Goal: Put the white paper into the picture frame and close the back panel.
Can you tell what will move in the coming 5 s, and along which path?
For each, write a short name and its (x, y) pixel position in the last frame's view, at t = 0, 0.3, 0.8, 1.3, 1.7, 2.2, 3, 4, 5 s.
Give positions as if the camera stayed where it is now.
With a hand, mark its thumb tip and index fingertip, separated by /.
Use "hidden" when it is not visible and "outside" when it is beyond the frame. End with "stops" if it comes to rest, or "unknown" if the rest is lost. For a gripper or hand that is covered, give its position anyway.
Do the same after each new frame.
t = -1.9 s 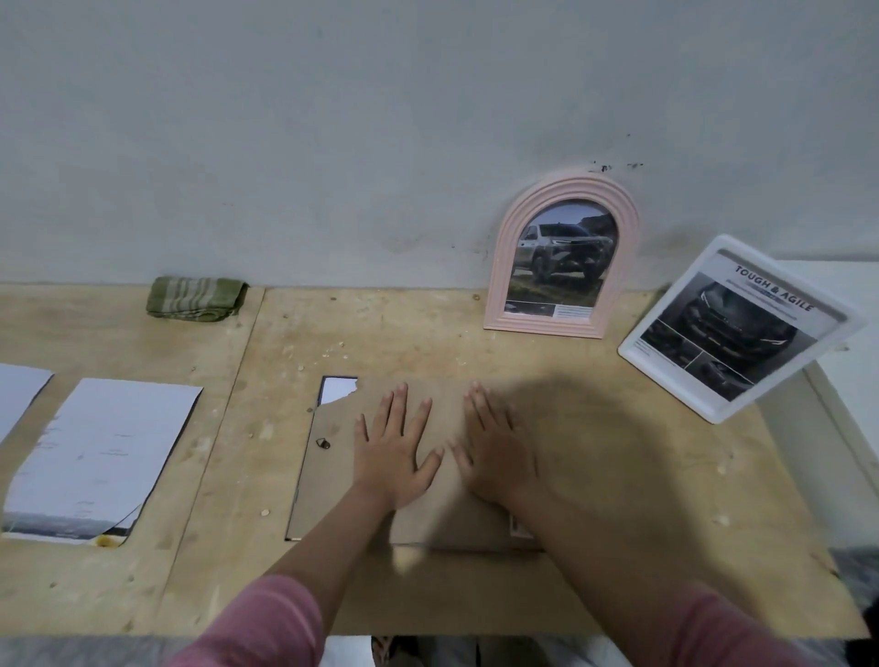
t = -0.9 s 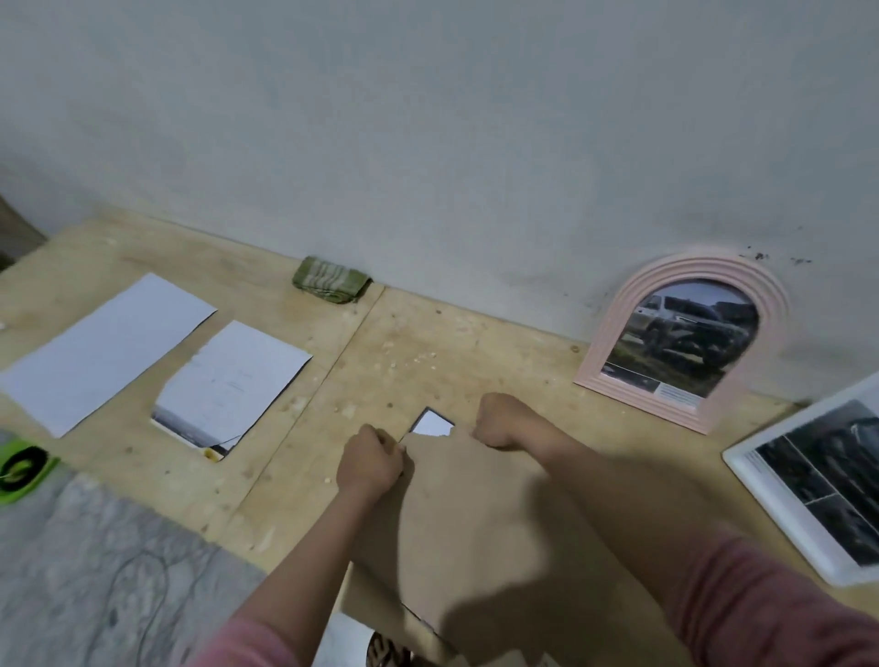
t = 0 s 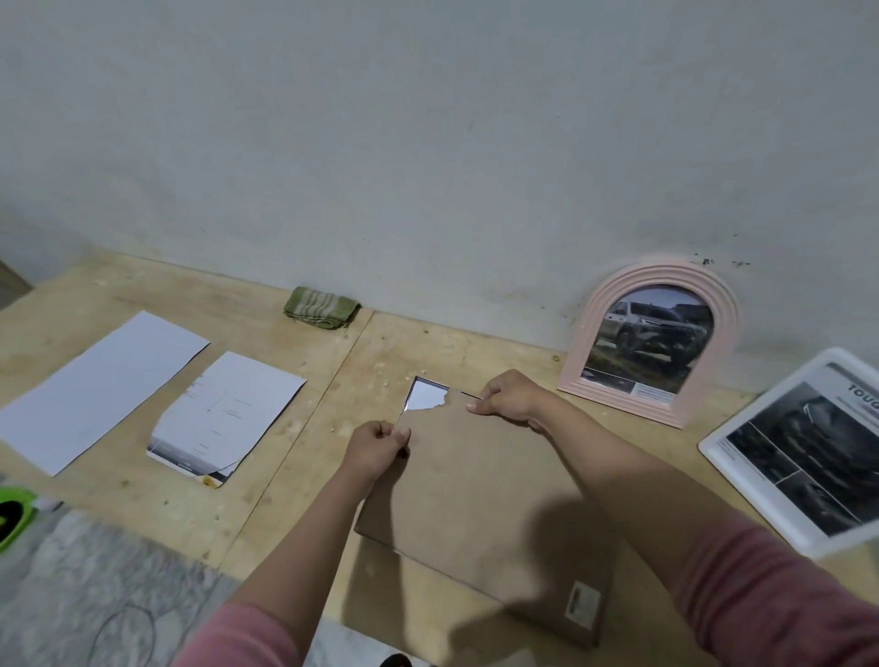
gray picture frame: (489, 501) (488, 503) (493, 505) (484, 507) (496, 500) (494, 502) (484, 498) (479, 493) (606, 447)
left hand: (405, 432)/(400, 444) (402, 437)/(401, 446) (450, 398)/(421, 389) (434, 402)/(410, 398) (487, 413)/(470, 388) (493, 432)/(506, 418) (524, 468)/(488, 413) (390, 483)/(377, 499) (585, 461)/(571, 441)
right hand: (464, 411)/(480, 411) (478, 413)/(498, 417) (475, 414)/(488, 419) (509, 423)/(532, 430) (541, 423)/(559, 429) (593, 451)/(608, 452) (566, 489)/(574, 449) (580, 528)/(586, 497) (641, 360)/(646, 366)

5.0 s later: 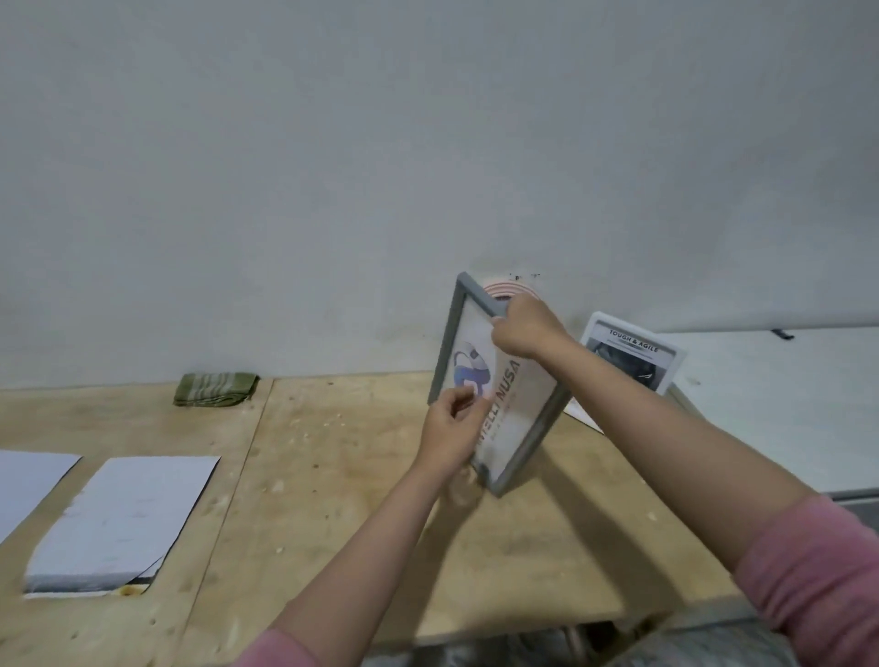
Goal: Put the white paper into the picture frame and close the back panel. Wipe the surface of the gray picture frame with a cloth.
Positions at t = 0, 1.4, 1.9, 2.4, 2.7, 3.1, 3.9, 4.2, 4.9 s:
gray picture frame: (497, 384) (323, 438) (167, 494) (123, 503) (145, 485) (232, 418) (345, 384) (357, 370) (354, 367)
green striped cloth: (216, 389) (216, 389) (216, 389) (196, 387) (192, 378) (158, 366) (289, 427) (321, 431) (320, 336)
left hand: (488, 396)/(476, 395) (206, 455)/(232, 482) (12, 535)/(47, 565) outside outside/(26, 538) (112, 424)/(138, 450) (232, 390)/(271, 402) (251, 385)/(281, 395) (248, 367)/(269, 386)
right hand: (499, 321)/(503, 326) (422, 370)/(408, 389) (270, 366)/(262, 366) (214, 397)/(209, 380) (205, 382)/(204, 380) (201, 364)/(160, 348) (312, 433)/(270, 431) (359, 433)/(312, 440) (342, 354)/(293, 336)

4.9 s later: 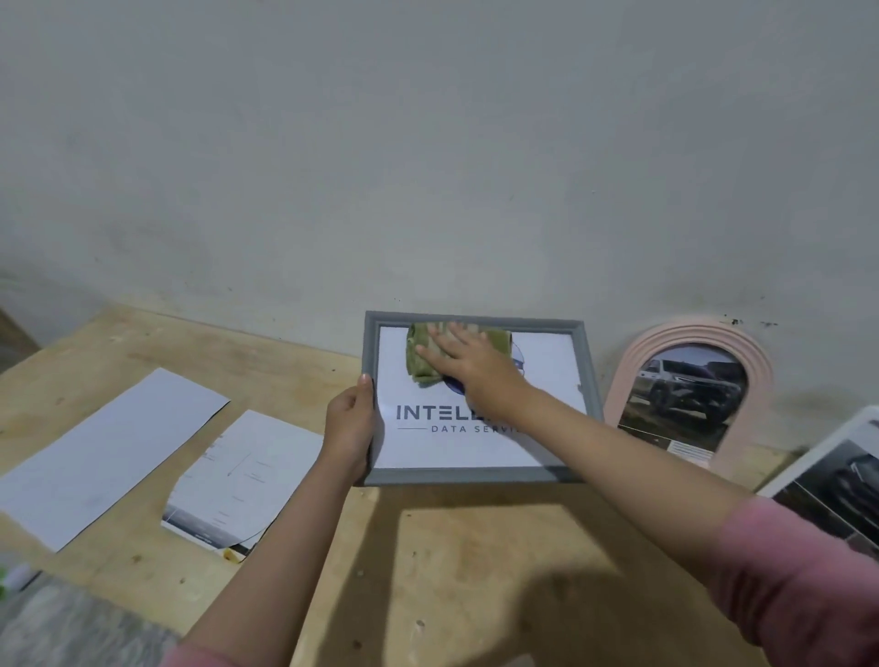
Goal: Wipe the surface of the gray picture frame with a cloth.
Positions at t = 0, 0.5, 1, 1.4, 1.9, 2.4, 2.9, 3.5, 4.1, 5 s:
gray picture frame: (478, 397) (427, 402) (476, 413) (453, 406) (433, 397) (442, 395) (475, 429) (467, 420) (460, 407) (440, 403)
green striped cloth: (446, 351) (525, 432) (441, 365) (499, 366) (512, 421) (450, 343) (376, 317) (458, 333) (481, 287) (537, 333)
left hand: (364, 373)/(382, 397) (319, 383)/(332, 412) (358, 387)/(362, 423) (339, 384)/(341, 420) (318, 379)/(318, 418) (324, 377)/(323, 415) (370, 381)/(367, 420) (347, 391)/(347, 428) (355, 366)/(354, 404) (322, 381)/(320, 422)
right hand: (467, 375)/(418, 346) (544, 421)/(500, 418) (474, 385)/(413, 355) (532, 395)/(491, 350) (543, 413)/(507, 393) (482, 379)/(437, 337) (414, 328)/(367, 290) (497, 362)/(454, 316) (521, 326)/(490, 270) (553, 373)/(545, 322)

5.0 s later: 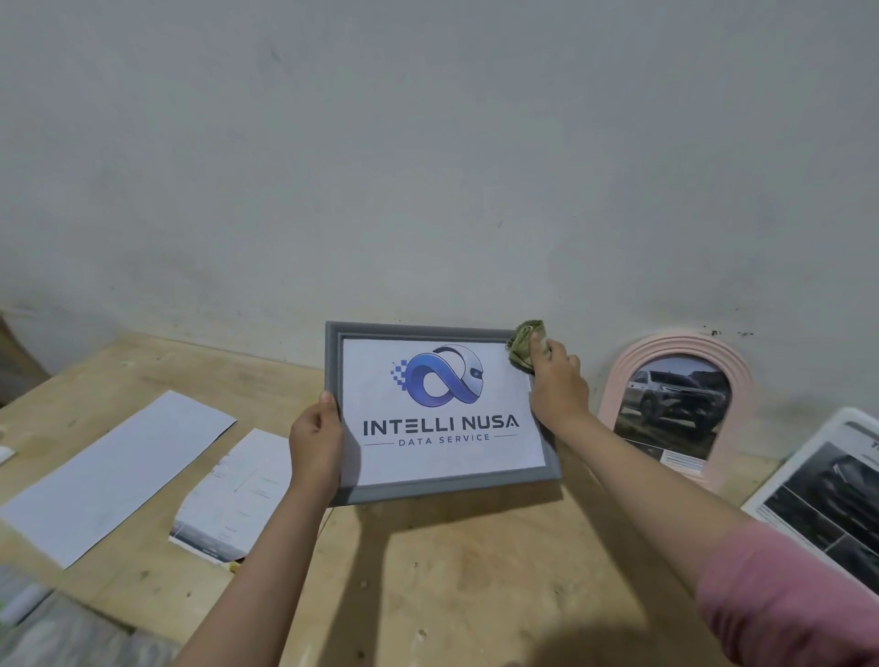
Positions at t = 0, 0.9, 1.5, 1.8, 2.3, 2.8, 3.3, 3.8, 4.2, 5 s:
gray picture frame: (438, 411) (415, 400) (421, 404) (415, 394) (393, 387) (392, 388) (389, 390) (396, 381) (396, 392) (406, 379)
green striped cloth: (529, 347) (495, 316) (504, 347) (501, 345) (510, 394) (506, 406) (394, 468) (498, 401) (436, 455) (390, 487)
left hand: (327, 392)/(325, 429) (301, 384)/(297, 421) (306, 389)/(320, 419) (300, 381)/(314, 414) (279, 377)/(285, 413) (276, 393)/(302, 422) (287, 399)/(309, 432) (285, 403)/(311, 433) (288, 409)/(310, 439) (287, 400)/(318, 421)
right hand: (545, 384)/(536, 337) (530, 353)/(504, 305) (537, 367)/(509, 336) (525, 357)/(503, 327) (540, 395)/(514, 386) (540, 443)/(515, 381) (434, 500)/(398, 451) (518, 450)/(511, 384) (463, 457)/(435, 421) (426, 485)/(385, 452)

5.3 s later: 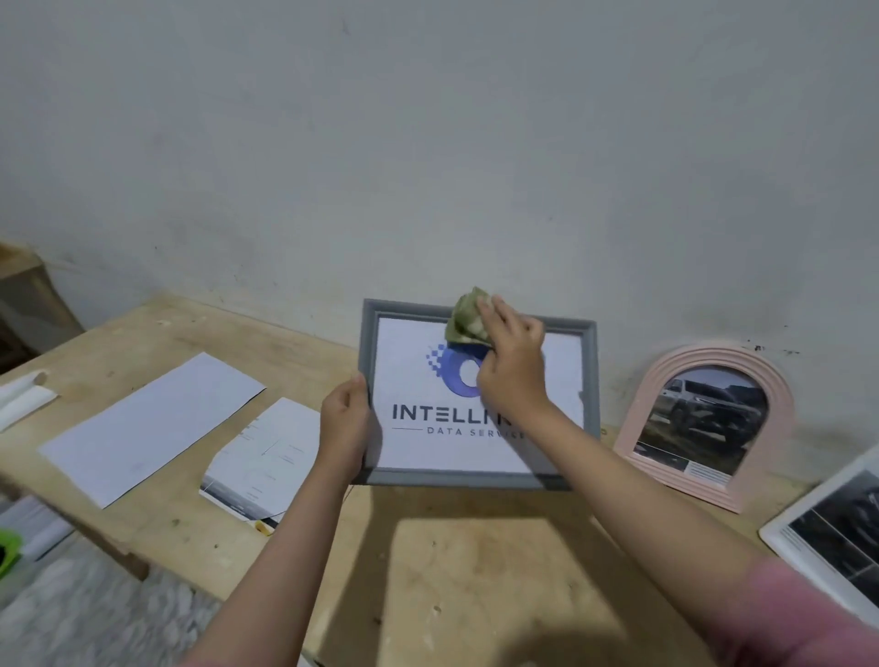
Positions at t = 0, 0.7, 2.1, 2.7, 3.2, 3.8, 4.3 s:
gray picture frame: (478, 395) (476, 401) (472, 425) (488, 465) (460, 467) (453, 452) (455, 450)
green striped cloth: (470, 319) (404, 325) (532, 313) (422, 340) (446, 344) (522, 309) (507, 319)
left hand: (356, 372)/(369, 401) (352, 368)/(372, 396) (398, 404)/(404, 397) (431, 401)/(426, 415) (393, 396)/(402, 415) (370, 391)/(379, 407) (372, 388)/(370, 409)
right hand: (503, 356)/(484, 299) (444, 357)/(402, 315) (508, 311)/(516, 320) (425, 354)/(386, 326) (482, 365)/(446, 347) (544, 333)/(520, 302) (529, 357)/(502, 320)

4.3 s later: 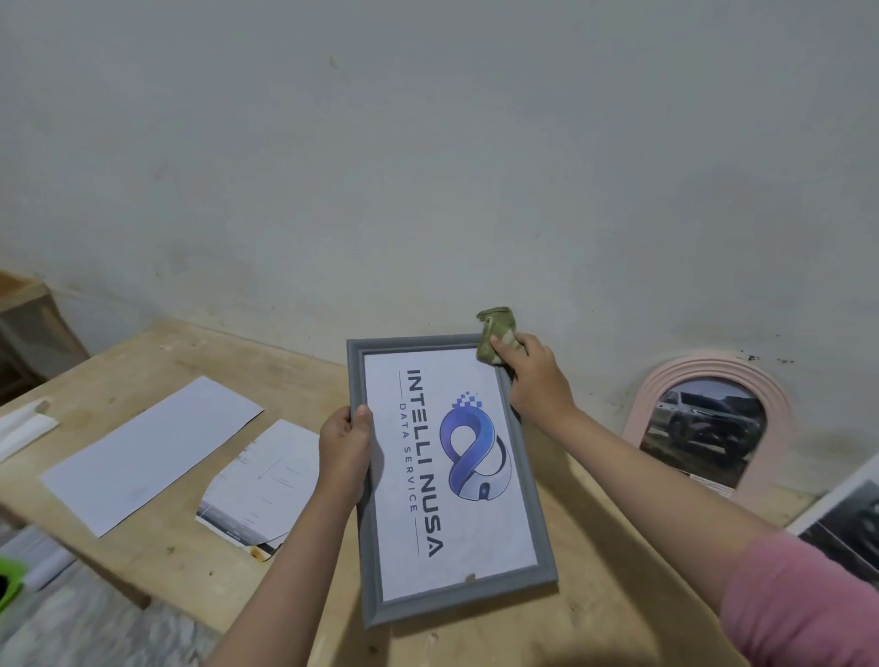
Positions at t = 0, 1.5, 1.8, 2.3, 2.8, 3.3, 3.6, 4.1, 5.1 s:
gray picture frame: (446, 470) (459, 440) (452, 430) (407, 400) (410, 415) (375, 389) (346, 385) (260, 412) (299, 379)
green striped cloth: (497, 336) (378, 360) (382, 418) (477, 462) (456, 396) (530, 442) (524, 467) (413, 409) hidden
left hand: (363, 409)/(360, 431) (378, 402)/(395, 392) (365, 406)/(383, 397) (318, 387)/(327, 401) (319, 388)/(336, 407) (287, 397)/(307, 400) (268, 412)/(279, 411) (178, 441)/(184, 445) (237, 407)/(248, 392)
right hand: (521, 373)/(492, 337) (427, 394)/(381, 356) (432, 441)/(382, 417) (521, 451)/(478, 449) (498, 427)/(462, 392) (545, 449)/(535, 437) (520, 438)/(507, 453) (410, 409)/(405, 406) (398, 373)/(377, 390)

